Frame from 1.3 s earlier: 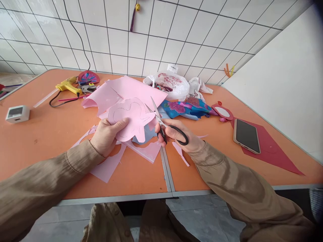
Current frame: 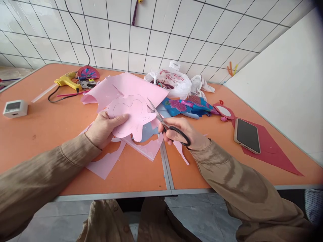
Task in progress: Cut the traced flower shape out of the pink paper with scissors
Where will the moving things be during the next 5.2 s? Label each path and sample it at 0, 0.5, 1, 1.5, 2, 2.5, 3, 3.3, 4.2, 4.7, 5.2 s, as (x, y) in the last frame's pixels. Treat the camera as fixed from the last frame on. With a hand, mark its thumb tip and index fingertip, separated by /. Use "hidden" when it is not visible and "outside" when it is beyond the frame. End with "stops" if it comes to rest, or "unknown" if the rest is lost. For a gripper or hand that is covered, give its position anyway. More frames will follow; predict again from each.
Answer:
black-handled scissors: (164, 124) (163, 124) (164, 124) (164, 125) (164, 125) (164, 125) (164, 127) (164, 129) (165, 132) stops
right hand: (163, 134)/(163, 133) (163, 134)/(162, 133) (163, 134)/(163, 134) (164, 135)/(163, 135) (163, 136)/(163, 135) (162, 138)/(164, 137) (163, 144)/(164, 139) (162, 144)/(166, 142) (164, 146)/(166, 144) (164, 146)/(165, 144) (164, 150)/(167, 143)

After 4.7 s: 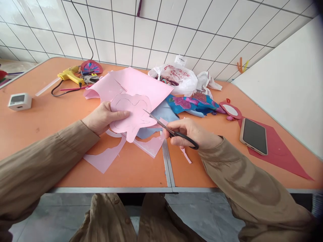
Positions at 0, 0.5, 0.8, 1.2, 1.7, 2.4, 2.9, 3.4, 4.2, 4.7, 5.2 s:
black-handled scissors: (168, 129) (168, 129) (167, 129) (168, 130) (169, 127) (169, 132) (167, 132) (169, 121) (168, 119) (164, 120) (164, 128)
right hand: (166, 143)/(168, 141) (166, 147)/(169, 141) (168, 148)/(169, 142) (167, 147)/(169, 141) (177, 140)/(168, 138) (178, 147)/(170, 144) (171, 147)/(168, 143) (158, 129)/(167, 122) (164, 126)/(170, 123) (163, 127)/(170, 125) (150, 114)/(147, 114)

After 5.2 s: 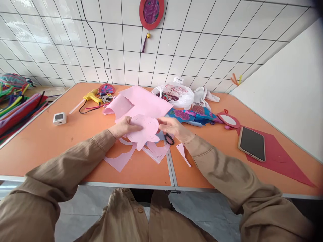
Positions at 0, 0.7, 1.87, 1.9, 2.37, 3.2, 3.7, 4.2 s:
pink flower cutout with traced lines: (143, 130) (148, 118) (146, 123) (146, 123) (144, 122) (129, 109) (132, 111) (135, 113)
angular pink paper offcut: (157, 156) (157, 156) (157, 156) (157, 156) (157, 156) (157, 156) (145, 149) (180, 148)
long tapered pink paper scrap: (183, 152) (190, 135) (185, 136) stops
small pink paper trimming: (153, 147) (153, 147) (153, 147) (153, 147) (153, 147) (155, 143) (145, 140) (183, 139)
left hand: (144, 130)/(141, 129) (145, 125)/(142, 129) (131, 111)/(136, 124) (132, 111)/(137, 124) (142, 122)/(140, 124) (131, 112)/(128, 113) (134, 114)/(130, 116) (135, 114)/(132, 116)
right hand: (156, 126)/(153, 126) (153, 120)/(158, 125) (152, 125)/(154, 127) (152, 124)/(155, 127) (157, 116)/(159, 126) (154, 146)/(157, 148) (141, 156)/(143, 161) (180, 141)/(181, 143)

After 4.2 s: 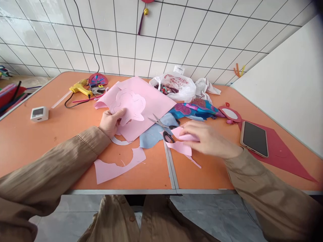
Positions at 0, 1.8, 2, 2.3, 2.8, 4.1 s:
pink flower cutout with traced lines: (129, 107) (139, 122) (140, 121) (145, 134) (146, 138) (142, 127)
angular pink paper offcut: (182, 147) (174, 146) stops
left hand: (129, 108)/(126, 110) (140, 123)/(139, 122) (142, 125)/(138, 127) (145, 135)/(145, 131) (145, 140)/(143, 138) (141, 124)/(138, 131)
right hand: (181, 137)/(182, 140) (147, 118)/(158, 123) (146, 118)/(149, 117) (145, 123)/(142, 112) (145, 131)/(143, 127) (147, 123)/(154, 124)

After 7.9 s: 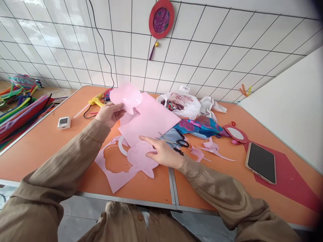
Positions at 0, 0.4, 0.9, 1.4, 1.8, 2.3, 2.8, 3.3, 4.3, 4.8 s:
black-handled scissors: (176, 143) (176, 143) (176, 143) (176, 143) (176, 143) (175, 145) (175, 147) (185, 136) (170, 128) (159, 122)
pink flower cutout with traced lines: (143, 157) (143, 155) (146, 156) (154, 133) (161, 121) (154, 115) (156, 116) (155, 109) (170, 131) (151, 107)
plain pink flower cutout: (126, 97) (133, 112) (137, 128) (144, 130) stops
left hand: (124, 104)/(121, 103) (130, 116)/(128, 115) (134, 128)/(132, 126) (146, 114)/(143, 112) (159, 121)/(155, 122) (152, 117)/(150, 117) (155, 117)/(151, 118) (154, 112)/(145, 117) (167, 128)/(159, 132) (149, 108)/(144, 110)
right hand: (148, 153)/(137, 137) (148, 149)/(140, 136) (150, 149)/(141, 138) (160, 129)/(160, 114) (172, 117)/(169, 113) (185, 142)/(178, 140) (184, 146)/(181, 144) (187, 140)/(181, 138) unknown

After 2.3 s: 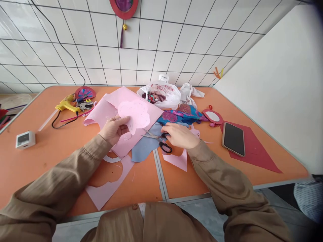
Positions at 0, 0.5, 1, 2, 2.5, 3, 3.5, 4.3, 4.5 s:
black-handled scissors: (160, 140) (160, 143) (168, 131) (150, 128) (137, 125) (137, 125) (137, 125) (159, 109) (163, 106)
pink flower cutout with traced lines: (134, 115) (135, 116) (132, 109) (150, 132) (127, 107) (130, 108) (134, 112) (142, 123) (143, 125)
angular pink paper offcut: (178, 161) (178, 161) (178, 161) (178, 161) (176, 163) (184, 134) (200, 136) stops
left hand: (132, 117)/(130, 117) (134, 118)/(131, 119) (131, 113)/(123, 120) (146, 130)/(139, 134) (125, 109)/(120, 112) (128, 111)/(120, 116) (129, 113)/(117, 121) (140, 124)/(137, 126) (139, 125)/(132, 129)

